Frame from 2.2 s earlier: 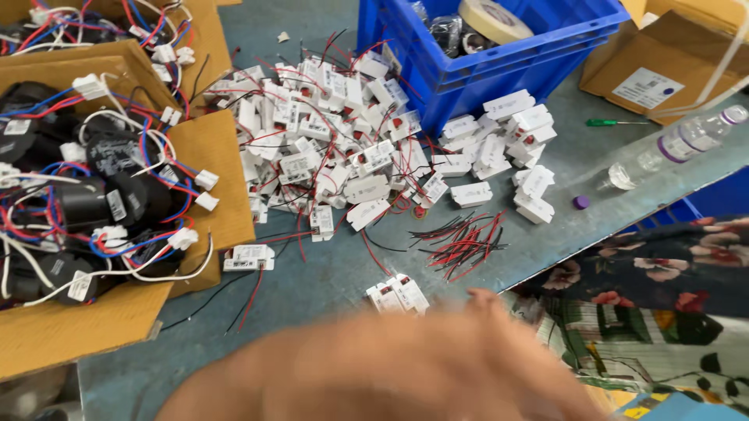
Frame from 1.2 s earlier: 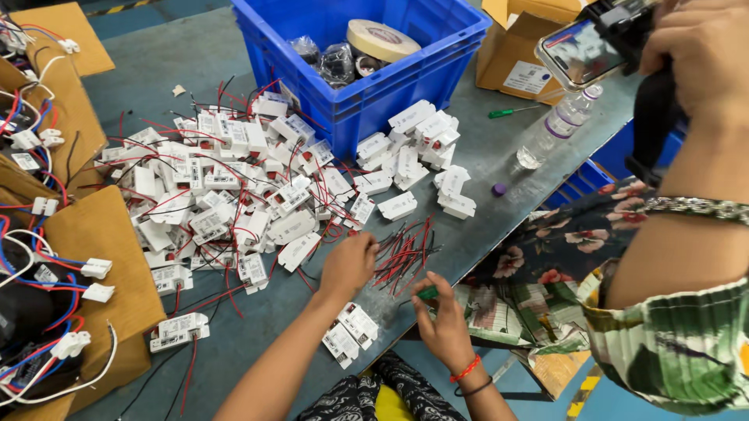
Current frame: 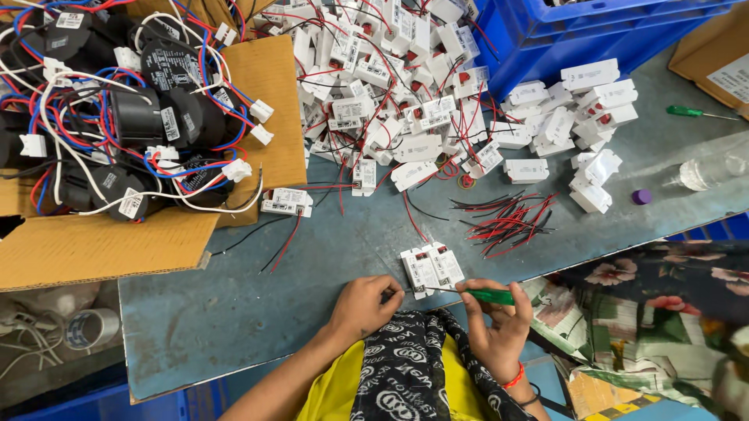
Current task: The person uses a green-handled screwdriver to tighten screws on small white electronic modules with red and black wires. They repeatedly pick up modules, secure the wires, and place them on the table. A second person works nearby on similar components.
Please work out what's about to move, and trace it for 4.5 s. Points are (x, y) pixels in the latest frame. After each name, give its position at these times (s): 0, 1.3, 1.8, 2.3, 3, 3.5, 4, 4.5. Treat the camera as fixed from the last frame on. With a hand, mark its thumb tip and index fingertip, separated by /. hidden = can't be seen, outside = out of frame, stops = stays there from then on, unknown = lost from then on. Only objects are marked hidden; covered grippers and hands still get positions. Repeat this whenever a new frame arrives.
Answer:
green-handled screwdriver: (482, 295) (466, 295) (452, 295) (477, 294) (567, 332) (566, 329) (535, 307) (492, 287)
short black wire: (396, 291) (394, 288) (402, 291) (399, 291) hidden hidden (397, 258) (397, 258)
short red wire: hidden hidden hidden hidden hidden (491, 233) (395, 285) (419, 282)
left hand: (401, 294)/(397, 291) (401, 293)/(396, 291) (405, 296)/(399, 294) (403, 292)/(396, 291) (496, 234)/(496, 228) (475, 234)/(470, 231) (374, 294)/(375, 285) (415, 288)/(407, 283)
right hand: (468, 299)/(511, 281) (454, 299)/(489, 286) (442, 299)/(470, 288) (463, 297)/(502, 280) (542, 324)/(609, 327) (544, 325)/(609, 324) (513, 305)/(570, 297) (475, 290)/(520, 277)

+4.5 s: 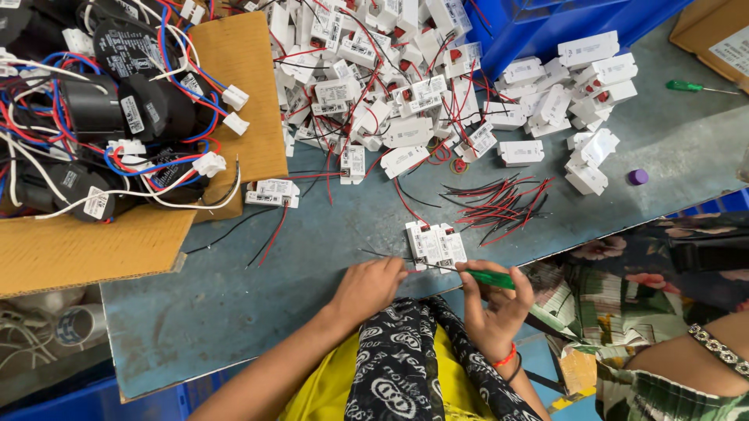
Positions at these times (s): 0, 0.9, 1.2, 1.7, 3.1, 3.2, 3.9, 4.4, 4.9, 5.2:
green-handled screwdriver: (482, 276) (470, 272) (469, 271) (461, 274) (409, 281) (434, 282) (508, 286) (529, 295) (546, 285) (505, 283)
white electronic module: (423, 244) (423, 244) (423, 244) (423, 244) (389, 272) (387, 261) hidden hidden hidden hidden
short black wire: (386, 255) (386, 255) (386, 255) (386, 255) (362, 260) hidden hidden hidden hidden hidden
short black wire: hidden hidden hidden hidden hidden hidden hidden (493, 207) (433, 234) (415, 276)
left hand: (404, 276)/(396, 271) (409, 267)/(403, 264) (408, 265)/(403, 263) (413, 266)/(404, 265) (377, 278)/(369, 278) (373, 244)/(369, 244) (431, 217)/(430, 212) (476, 220)/(478, 215) (448, 233)/(443, 231) (420, 277)/(417, 275)
right hand: (465, 279)/(512, 267) (456, 275)/(494, 262) (455, 275)/(493, 262) (449, 278)/(483, 266) (391, 300)/(397, 261) (402, 297)/(418, 258) (494, 285)/(504, 268) (517, 282)/(540, 281) (526, 280)/(580, 267) (488, 283)/(531, 264)

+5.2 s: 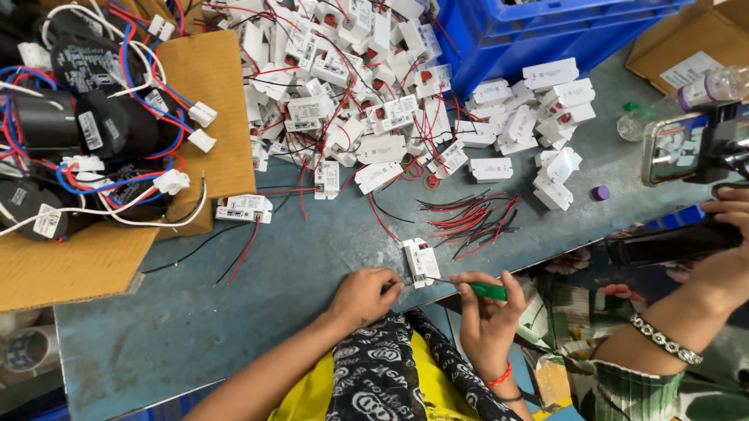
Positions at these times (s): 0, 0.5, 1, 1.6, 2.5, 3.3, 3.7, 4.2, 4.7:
green-handled screwdriver: (480, 289) (474, 285) (473, 285) (466, 285) (523, 299) (487, 299) (479, 294) (474, 291) (466, 288)
short black wire: (396, 284) (402, 279) (404, 277) (412, 278) (375, 265) stops
short red wire: hidden hidden hidden hidden (457, 209) (392, 277) (403, 280) stops
left hand: (401, 285)/(398, 283) (405, 280)/(401, 279) (408, 280)/(402, 279) (411, 281)/(402, 282) (453, 207)/(448, 204) (396, 277)/(393, 274) (397, 283)/(390, 282) stops
right hand: (464, 289)/(503, 271) (459, 287)/(493, 269) (459, 287)/(490, 270) (454, 286)/(480, 272) (502, 295)/(546, 285) (472, 298)/(512, 283) (462, 294)/(496, 279) (460, 291)/(492, 276) (454, 291)/(479, 275)

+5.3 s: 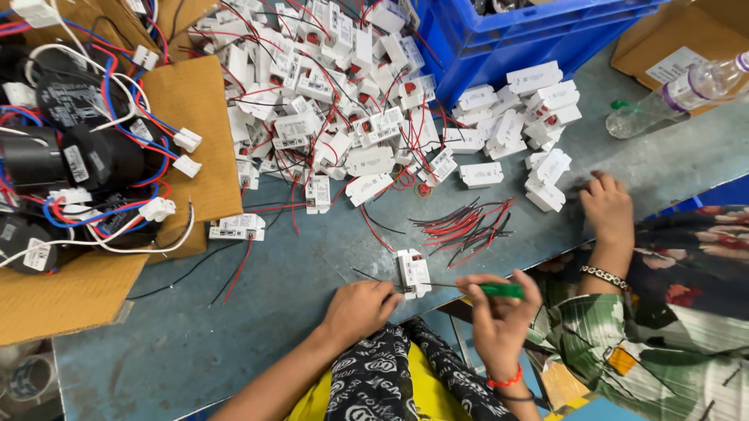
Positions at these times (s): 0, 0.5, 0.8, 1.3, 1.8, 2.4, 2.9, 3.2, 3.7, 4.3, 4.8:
green-handled screwdriver: (491, 289) (457, 288) (457, 287) (458, 285) (459, 284) (448, 278) (452, 280) (452, 281) (451, 283) (449, 282) hidden
white electronic module: (413, 272) (413, 272) (426, 274) (427, 273) (354, 145) hidden hidden hidden hidden hidden hidden
left hand: (398, 297)/(386, 296) (407, 290)/(401, 283) (410, 292)/(403, 292) (405, 296)/(396, 297) (360, 161)/(362, 170) (261, 51)/(254, 36) outside (269, 67)/(331, 70) (393, 295)/(386, 249) (373, 300)/(379, 269) (386, 329)/(396, 273)
right hand: (474, 290)/(510, 270) (450, 290)/(451, 266) (421, 301)/(434, 261) (422, 302)/(434, 260) (445, 277)/(442, 262) (438, 274)/(431, 268) (439, 275)/(431, 270) (439, 275)/(432, 272) (437, 274)/(432, 270) (437, 274)/(432, 271) (527, 304)/(522, 300)

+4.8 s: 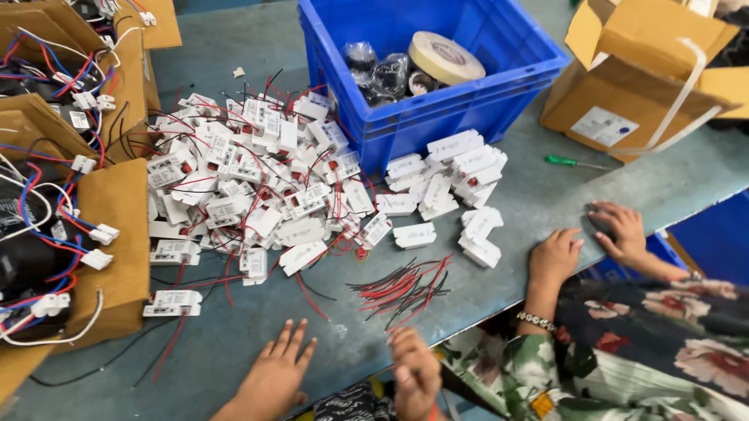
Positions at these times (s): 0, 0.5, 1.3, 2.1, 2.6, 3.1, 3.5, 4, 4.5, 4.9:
green-handled screwdriver: hidden hidden (405, 364) outside (375, 362) (378, 350) (391, 350) (402, 345) (379, 355) (381, 344)
white electronic module: (414, 235) (414, 235) (414, 235) (412, 254) (302, 348) (311, 352) (313, 346) stops
short red wire: hidden hidden hidden hidden hidden hidden hidden (367, 293) (270, 370) (299, 376)
left hand: (300, 402)/(313, 339) (298, 401)/(312, 339) (369, 313)/(370, 285) (399, 268)/(399, 243) (295, 339)/(293, 327) (315, 368)/(307, 328) (362, 288)/(361, 283) (357, 288)/(355, 286) (256, 370)/(260, 364) (295, 380)/(300, 377)
right hand: (399, 373)/(400, 368) (381, 360)/(389, 375) (431, 351)/(423, 372) outside (404, 332)/(390, 354) (402, 336)/(394, 346) (410, 334)/(405, 337) (400, 334)/(407, 331) (368, 356)/(389, 325) (365, 351)/(388, 316)

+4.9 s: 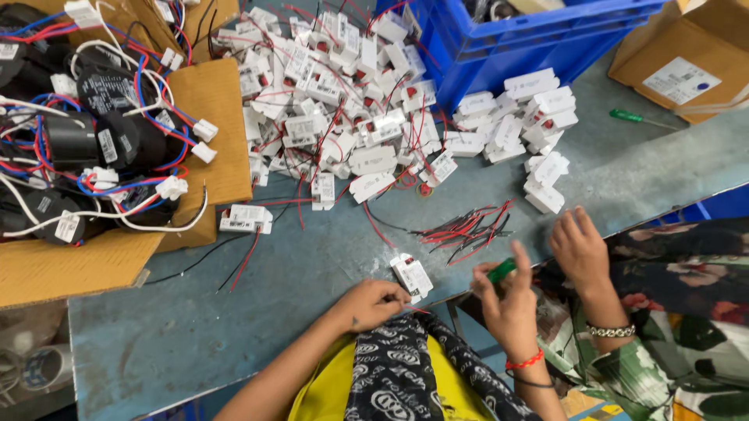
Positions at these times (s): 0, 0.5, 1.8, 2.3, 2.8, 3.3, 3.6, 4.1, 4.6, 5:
green-handled screwdriver: (499, 272) (484, 276) (477, 291) (472, 291) (462, 293) (462, 293) (468, 292) (466, 290) (465, 288) (472, 290)
short red wire: (400, 301) (409, 279) (410, 286) (412, 286) (411, 286) (414, 284) stops
left hand: (399, 303)/(400, 302) (397, 285)/(404, 281) (405, 288)/(399, 286) (406, 288)/(400, 286) (408, 290)/(400, 289) (411, 290)/(402, 289) stops
right hand: (478, 279)/(511, 246) (469, 284)/(490, 252) (464, 292)/(489, 276) (460, 293)/(482, 277) (451, 293)/(469, 278) (451, 293)/(468, 279) (457, 291)/(478, 277) (454, 291)/(473, 275) (454, 291)/(474, 275) (461, 292)/(481, 275)

